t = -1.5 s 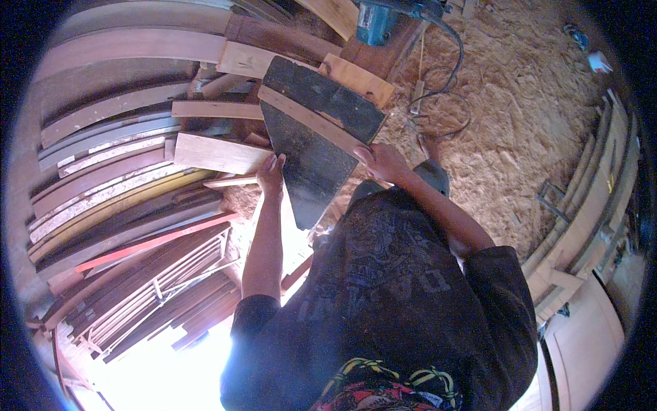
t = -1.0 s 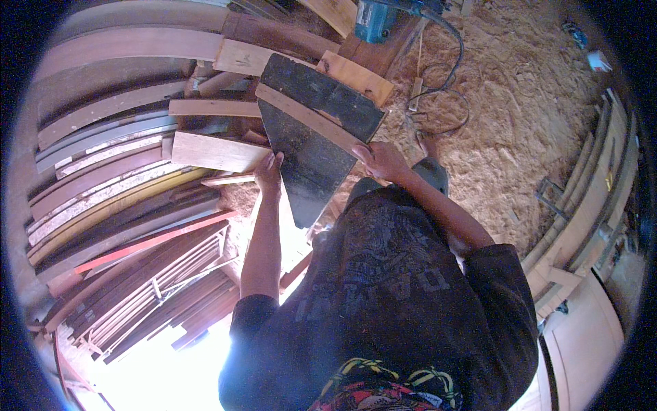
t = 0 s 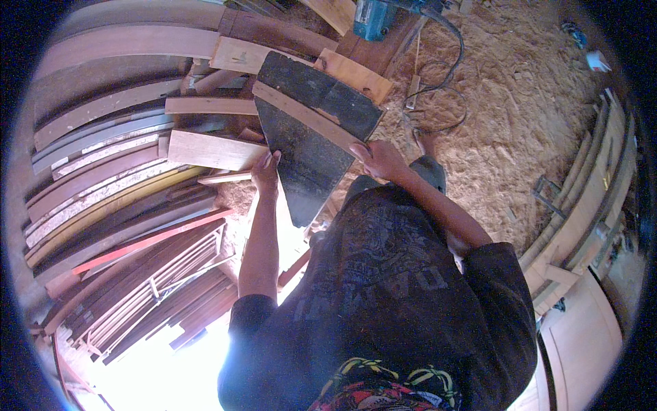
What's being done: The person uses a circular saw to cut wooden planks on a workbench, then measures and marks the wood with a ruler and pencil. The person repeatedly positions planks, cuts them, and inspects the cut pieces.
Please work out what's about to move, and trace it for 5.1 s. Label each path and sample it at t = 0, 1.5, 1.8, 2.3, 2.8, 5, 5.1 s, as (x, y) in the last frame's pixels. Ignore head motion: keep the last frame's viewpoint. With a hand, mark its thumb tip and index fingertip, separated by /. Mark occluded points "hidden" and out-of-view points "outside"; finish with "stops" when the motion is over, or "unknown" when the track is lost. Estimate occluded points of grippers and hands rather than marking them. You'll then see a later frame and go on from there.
black triangular saw guide with wooden strip: (308, 129) (309, 130) (304, 131) (303, 132) (308, 130) (326, 131) (326, 129)
blue circular saw: (379, 15) (379, 15) (379, 15) (379, 15) (379, 15) (413, 68) (413, 84)
left hand: (280, 152)/(272, 151) (276, 151)/(268, 150) (274, 151)/(267, 149) (275, 150)/(267, 149) (277, 150)/(269, 148) (332, 166)/(280, 134) (332, 166)/(281, 134)
right hand: (351, 147)/(366, 159) (349, 145)/(367, 163) (347, 145)/(364, 161) (345, 145)/(362, 161) (348, 144)/(365, 160) (444, 58)/(443, 45) (449, 76)/(448, 63)

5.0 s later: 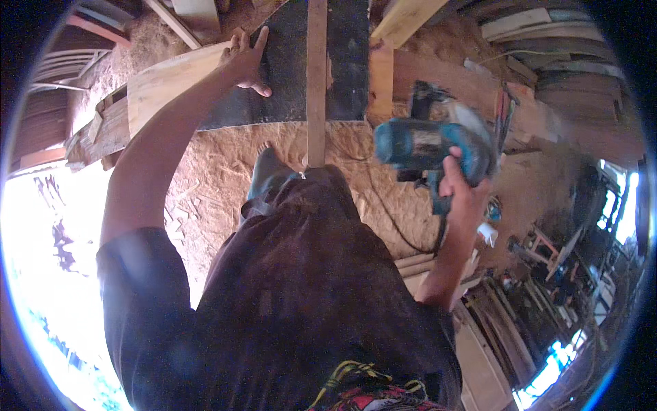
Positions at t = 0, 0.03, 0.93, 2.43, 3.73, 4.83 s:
black triangular saw guide with wooden strip: (298, 67) (300, 66) (306, 64) (303, 55) (302, 75) (302, 65)
blue circular saw: (441, 144) (431, 151) (345, 149) (343, 70) (338, 7) (475, 82)
right hand: (451, 155)/(457, 149) (440, 166)/(447, 159) (335, 166)/(348, 164) (338, 92)/(355, 90) (335, 16)/(351, 20) (465, 83)/(476, 90)

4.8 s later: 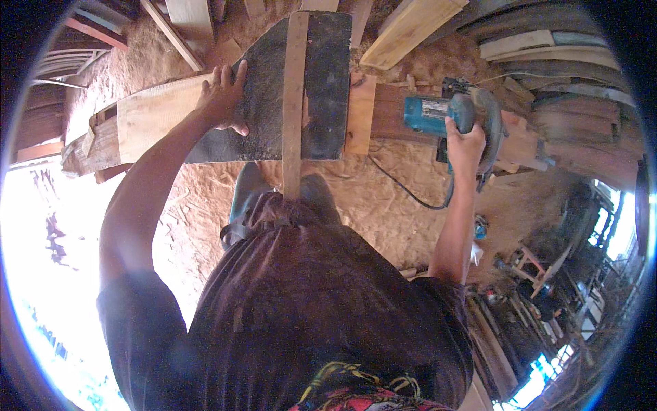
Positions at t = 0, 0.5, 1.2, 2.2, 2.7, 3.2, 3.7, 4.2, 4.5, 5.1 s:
black triangular saw guide with wooden strip: (282, 98) (279, 95) (285, 89) (271, 93) (504, 245) (481, 275) (504, 262) (508, 263) (508, 257) (514, 252)
blue circular saw: (457, 120) (453, 124) (450, 142) stops
wide pale wooden plank with tenon: (172, 108) (172, 108) (172, 108) (172, 108) (249, 101) (251, 92) (248, 92) (255, 86) (251, 103) (232, 103)
small wooden offcut: (361, 113) (361, 113) (384, 130) hidden hidden hidden hidden hidden hidden hidden
left hand: (241, 132)/(243, 59) (239, 132)/(242, 59) (252, 119)/(242, 74) (206, 170)/(204, 158) (236, 141)/(236, 106) (230, 128)/(239, 93) (254, 125)/(260, 92) (244, 79)/(239, 49) (232, 109)/(232, 72) (222, 123)/(215, 98)
right hand: (448, 118)/(460, 124) (439, 120)/(461, 118) (377, 150)/(384, 153) (271, 157)/(278, 159) (444, 266)/(439, 266) (438, 288)/(429, 289) (451, 274)/(444, 276) (455, 282)/(450, 282) (462, 281)/(459, 282) (466, 281)/(462, 281)

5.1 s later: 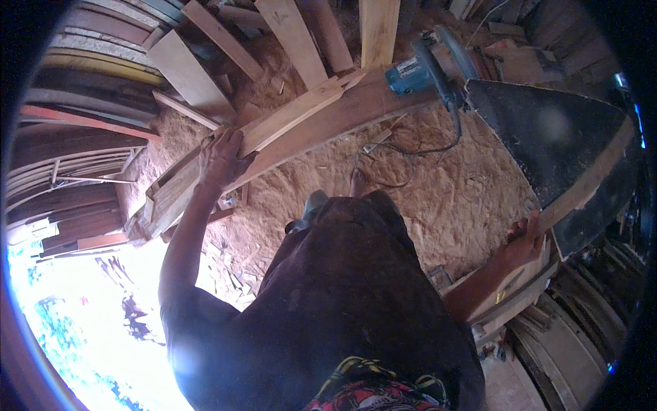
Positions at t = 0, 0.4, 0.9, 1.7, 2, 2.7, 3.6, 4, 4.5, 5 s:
black triangular saw guide with wooden strip: (565, 154) (562, 158) (541, 126) (296, 72) (309, 108) (317, 106) (319, 108) (254, 166) stops
wide pale wooden plank with tenon: (257, 136) (263, 133) (231, 129) (173, 234) (182, 258) (198, 290) (195, 287) (161, 225) (209, 192) (204, 182)
left hand: (253, 153)/(240, 135) (264, 150)/(253, 126) (236, 156)/(222, 118) (183, 230)/(160, 244) (183, 252)/(167, 267) (200, 282)/(192, 301) (196, 282)/(192, 289) (161, 270)/(157, 241) (182, 196)/(195, 183) (185, 181)/(211, 165)
right hand: (536, 213)/(533, 216) (533, 217)/(530, 220) (521, 199)/(519, 198) (368, 107)/(377, 115) (360, 113)/(372, 123) (368, 108)/(379, 116) (375, 89)/(392, 92) (208, 198)/(203, 174) (225, 230)/(226, 218) (195, 243)/(197, 219)

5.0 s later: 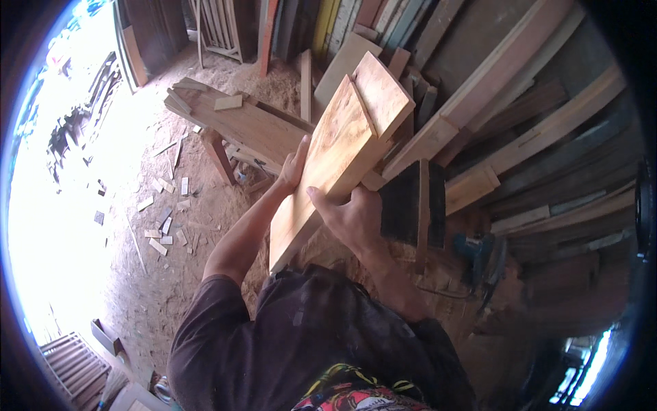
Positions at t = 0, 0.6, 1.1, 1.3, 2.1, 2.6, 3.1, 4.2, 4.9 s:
wide pale wooden plank with tenon: (334, 164) (327, 135) (319, 125) (317, 126) (296, 126) (254, 138) (234, 140) (243, 170) (258, 113)
left hand: (303, 138)/(319, 154) (308, 114)/(326, 125) (302, 109)/(322, 117) (298, 108)/(319, 117) (272, 111)/(307, 110) (226, 129)/(254, 116) (196, 157)/(213, 152) (256, 175)/(220, 158) (246, 118)/(243, 90)
right hand: (313, 193)/(330, 183) (298, 153)/(328, 149) (299, 133)/(327, 132) (297, 135)/(324, 132) (270, 137)/(306, 138) (228, 155)/(257, 139) (264, 114)/(265, 108) (264, 211)/(265, 187) (263, 185)/(276, 158)

